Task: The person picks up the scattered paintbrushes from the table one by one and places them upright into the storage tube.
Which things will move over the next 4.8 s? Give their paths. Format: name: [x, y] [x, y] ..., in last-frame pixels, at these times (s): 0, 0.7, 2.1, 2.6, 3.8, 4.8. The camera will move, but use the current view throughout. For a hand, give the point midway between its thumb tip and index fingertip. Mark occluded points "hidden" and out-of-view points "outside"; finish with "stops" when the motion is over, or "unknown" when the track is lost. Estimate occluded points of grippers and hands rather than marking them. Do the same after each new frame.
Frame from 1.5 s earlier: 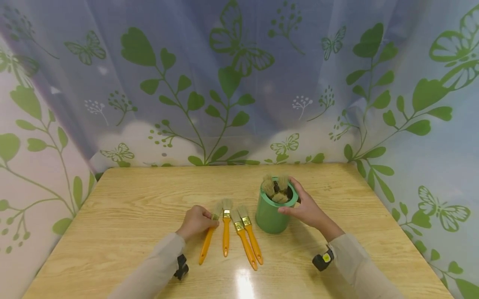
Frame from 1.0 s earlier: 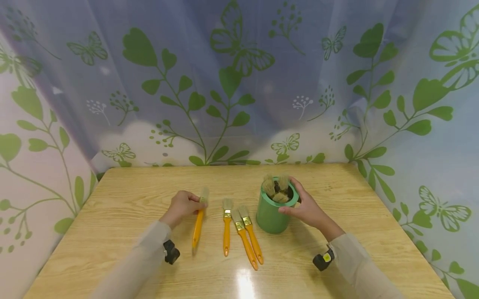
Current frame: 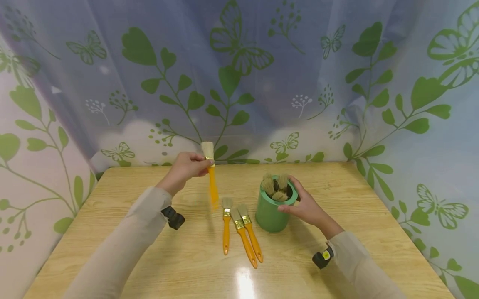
orange-handled paintbrush: [212, 174] [254, 156] hidden hidden hidden hidden
left hand: [213, 162] [247, 149] [272, 170] [244, 171] [228, 208] [226, 212]

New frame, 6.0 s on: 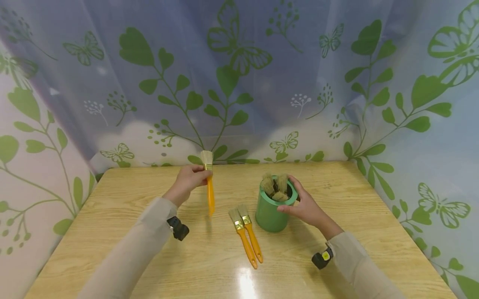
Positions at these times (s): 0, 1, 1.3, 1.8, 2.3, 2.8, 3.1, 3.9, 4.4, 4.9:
orange-handled paintbrush: [210, 184] [250, 162] [258, 170] [267, 185] hidden hidden hidden hidden hidden hidden
orange-handled paintbrush: [244, 239] [244, 239] [244, 239] [244, 239] [244, 239] [244, 239] [244, 239] [246, 238] [246, 238] [229, 233]
left hand: [212, 170] [249, 157] [258, 168] [266, 186] [250, 181] [235, 195] [232, 207] [240, 215] [242, 214] [237, 215]

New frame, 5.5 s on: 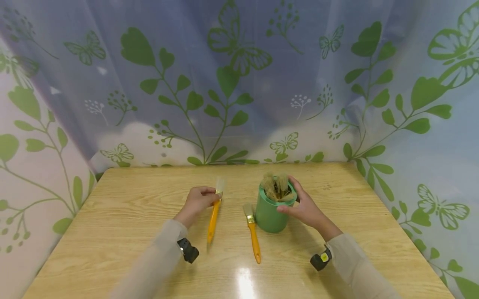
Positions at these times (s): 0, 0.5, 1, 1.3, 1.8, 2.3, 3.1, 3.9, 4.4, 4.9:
orange-handled paintbrush: [216, 210] [227, 179] [243, 159] [255, 161] [271, 176] [270, 181] hidden hidden hidden hidden
left hand: [221, 191] [225, 162] [236, 150] [248, 153] [267, 166] [271, 176] [257, 171] [244, 206] [251, 216] [249, 218]

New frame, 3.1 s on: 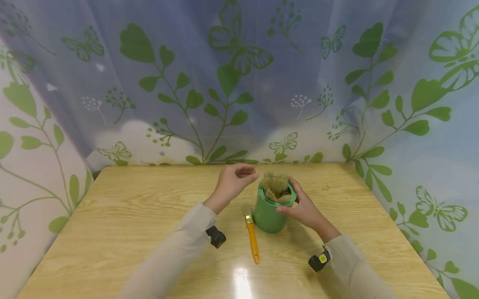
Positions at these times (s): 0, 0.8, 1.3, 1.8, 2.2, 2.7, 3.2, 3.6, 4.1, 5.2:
orange-handled paintbrush: [252, 234] [252, 234] [252, 234] [246, 232] [242, 230] [229, 210] [227, 179] [234, 168] [249, 161] [277, 185]
left hand: [257, 171] [243, 206] [249, 216] [248, 218] [246, 217] [232, 195] [228, 169] [233, 159] [246, 154] [275, 184]

